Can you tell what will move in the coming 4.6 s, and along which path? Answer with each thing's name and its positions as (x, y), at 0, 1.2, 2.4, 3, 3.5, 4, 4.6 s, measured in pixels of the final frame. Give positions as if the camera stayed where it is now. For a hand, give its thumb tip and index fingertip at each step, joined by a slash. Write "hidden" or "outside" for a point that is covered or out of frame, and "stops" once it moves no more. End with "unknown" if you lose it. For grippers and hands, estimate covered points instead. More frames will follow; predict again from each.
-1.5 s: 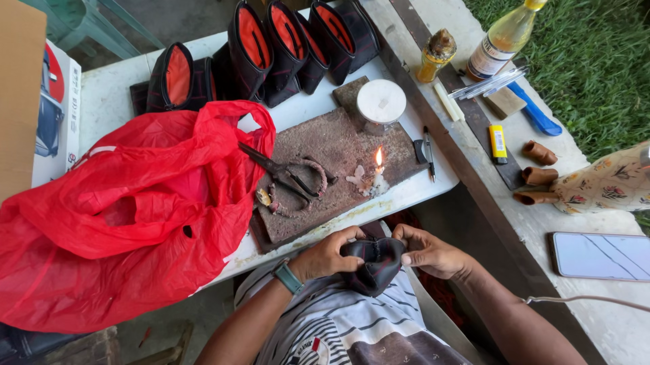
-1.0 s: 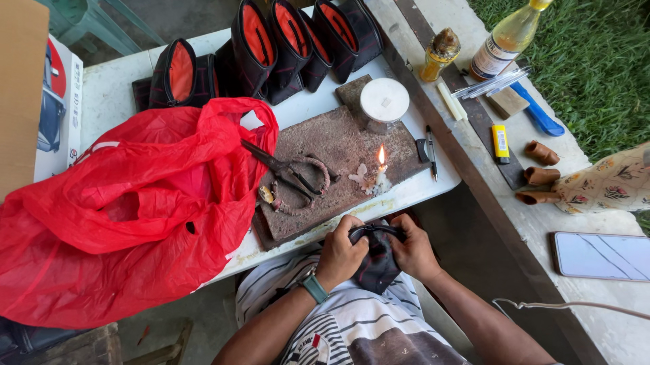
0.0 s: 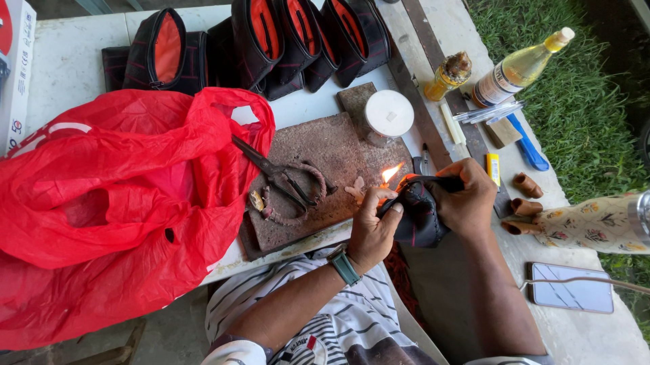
black leather pouch with red stitching: (417, 213) (421, 220) (420, 282) (424, 281) (420, 270) (419, 250) (427, 240)
left hand: (400, 207)/(395, 196) (402, 223)/(389, 203) (385, 212)/(381, 202) (382, 214)/(387, 203) (405, 274)/(394, 241) (410, 240)/(404, 224) (412, 229)/(406, 214)
right hand: (430, 183)/(444, 178) (422, 186)/(436, 178) (429, 255)/(428, 249) (433, 256)/(432, 250) (433, 246)/(443, 242) (431, 218)/(443, 219) (436, 206)/(448, 206)

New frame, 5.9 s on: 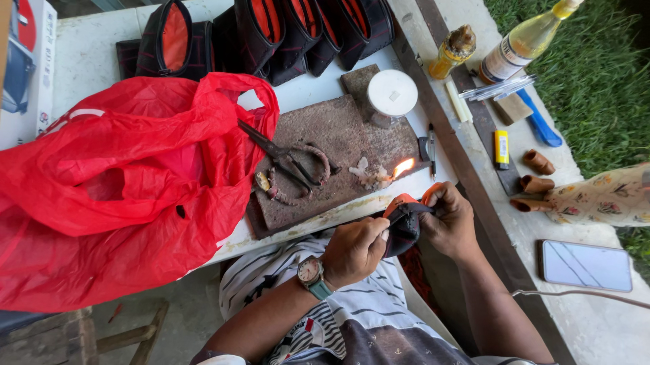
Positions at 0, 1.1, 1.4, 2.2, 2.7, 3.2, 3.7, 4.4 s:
black leather pouch with red stitching: (402, 227) (361, 294) (337, 234) (376, 234) (373, 231) (375, 232) (349, 195) (350, 189)
left hand: (384, 235)/(385, 221) (341, 308)/(355, 295) (338, 249)/(318, 252) (345, 234)/(342, 225) (351, 219)/(343, 195) (360, 251)/(358, 209) (347, 218)/(339, 192) (356, 211)/(354, 187)
right hand: (417, 207)/(429, 204) (365, 275)/(364, 276) (410, 233)/(373, 195) (383, 237)/(387, 212) (378, 235)/(384, 212) (378, 233)/(377, 219) (357, 217)/(357, 205) (364, 205)/(368, 198)

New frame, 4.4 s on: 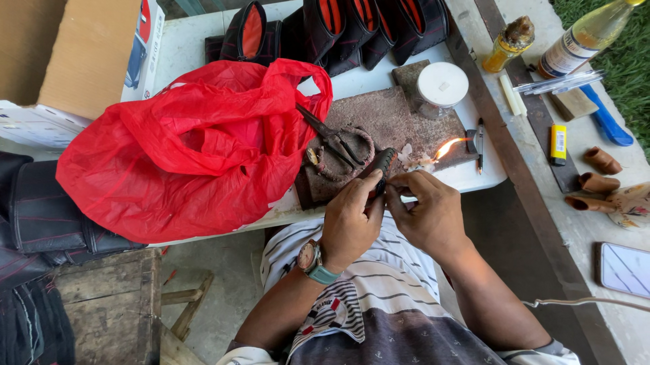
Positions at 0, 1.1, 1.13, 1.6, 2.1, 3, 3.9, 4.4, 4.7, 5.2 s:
black leather pouch with red stitching: (377, 172) (386, 217) (391, 228) (424, 243) (455, 236) (466, 224) (467, 221) (462, 225) (447, 227) (438, 222)
left hand: (381, 196)/(380, 170) (375, 203)/(374, 178) (378, 202)/(379, 179) (423, 212)/(414, 180) (448, 189)/(440, 191) (450, 179)/(445, 184) (449, 177)/(447, 181) (445, 201)/(450, 189) (414, 196)/(431, 200) (406, 219)/(411, 211)
right hand: (388, 188)/(393, 182) (416, 211)/(439, 177) (419, 220)/(437, 178) (440, 223)/(441, 187) (462, 194)/(464, 187) (466, 183)/(467, 175) (465, 176)/(464, 167) (469, 208)/(474, 194) (453, 224)/(460, 205) (434, 230)/(444, 214)

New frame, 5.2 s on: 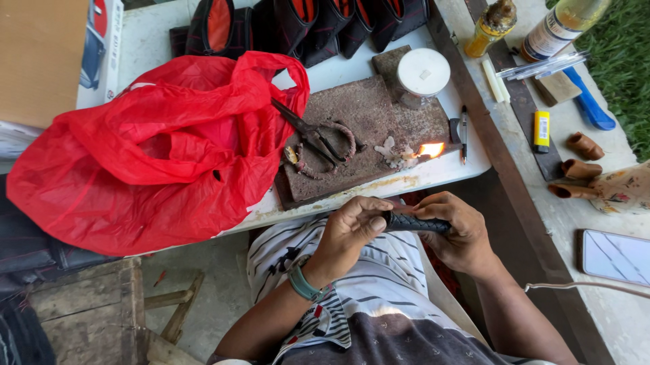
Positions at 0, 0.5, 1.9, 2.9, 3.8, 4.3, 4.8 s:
black leather pouch with red stitching: (414, 222) (381, 213) (363, 219) (298, 270) (399, 230) (398, 225) (408, 216)
small dark thread snips: (327, 145) (327, 145) (327, 145) (341, 139) (430, 199) (429, 213) (448, 206)
left hand: (382, 220)/(388, 210) (380, 250)/(380, 225) (353, 293)/(339, 262) (270, 263)/(273, 258) (397, 220)/(395, 216) (391, 217)/(377, 211) (397, 206)/(394, 190)
right hand: (411, 229)/(420, 214) (399, 237)/(409, 229) (379, 217)/(364, 203) (341, 131)/(346, 106) (418, 211)/(417, 213) (409, 225)/(421, 221) (423, 213)/(431, 209)

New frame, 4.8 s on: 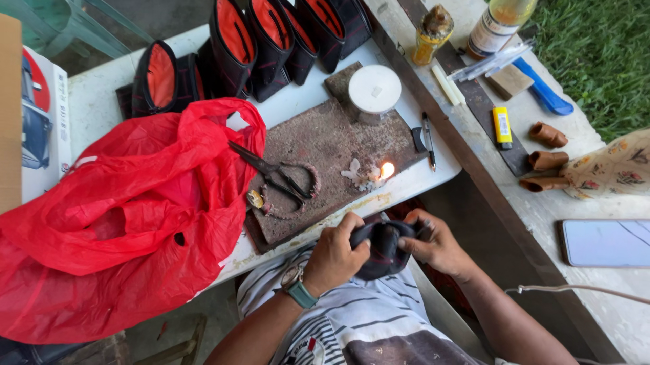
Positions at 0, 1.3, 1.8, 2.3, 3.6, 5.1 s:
black leather pouch with red stitching: (382, 248) (406, 212) (408, 212) (410, 211) (414, 211) (298, 250)
small dark thread snips: (424, 227) (445, 167) (444, 164) (444, 161) (445, 158) (370, 266)
left hand: (368, 242)/(361, 225) (387, 192)/(385, 191) (387, 192)/(386, 189) (389, 192)/(388, 189) (393, 194)/(390, 189) (323, 279)/(319, 284)
right hand: (398, 241)/(405, 234) (411, 180)/(427, 174) (410, 177)/(427, 170) (410, 175)/(427, 168) (411, 175)/(428, 166) (345, 269)/(362, 259)

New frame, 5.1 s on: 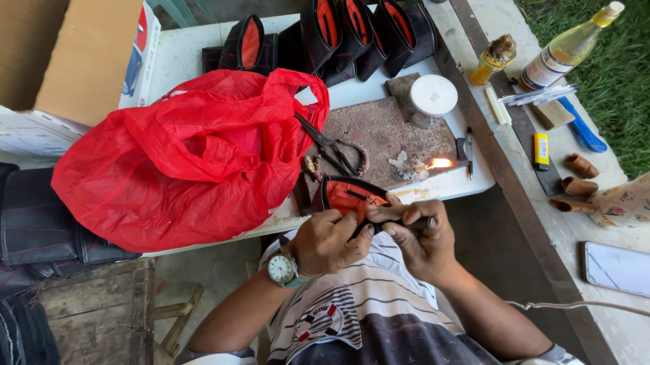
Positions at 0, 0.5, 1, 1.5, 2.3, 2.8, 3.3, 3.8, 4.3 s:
black leather pouch with red stitching: (353, 203) (358, 201) (368, 208) (374, 211) (357, 269) (370, 211) (364, 206) (357, 198) (344, 202)
small dark thread snips: (422, 222) (413, 209) (471, 190) (422, 220) hidden hidden (408, 197) (406, 190) (392, 192)
left hand: (369, 234)/(370, 232) (366, 238)/(366, 233) (364, 233)/(367, 231) (365, 237)/(380, 220) (331, 281)/(348, 271) (364, 201)/(367, 190) (354, 197)/(357, 174) (354, 205)/(353, 186) (335, 198)/(334, 180)
right hand: (391, 229)/(410, 221) (388, 228)/(402, 210) (457, 196)/(450, 185) (402, 228)/(409, 220) (368, 250)/(368, 239) (387, 221)/(379, 188) (426, 175)/(386, 183) (381, 190)/(379, 186) (385, 193)/(387, 190)

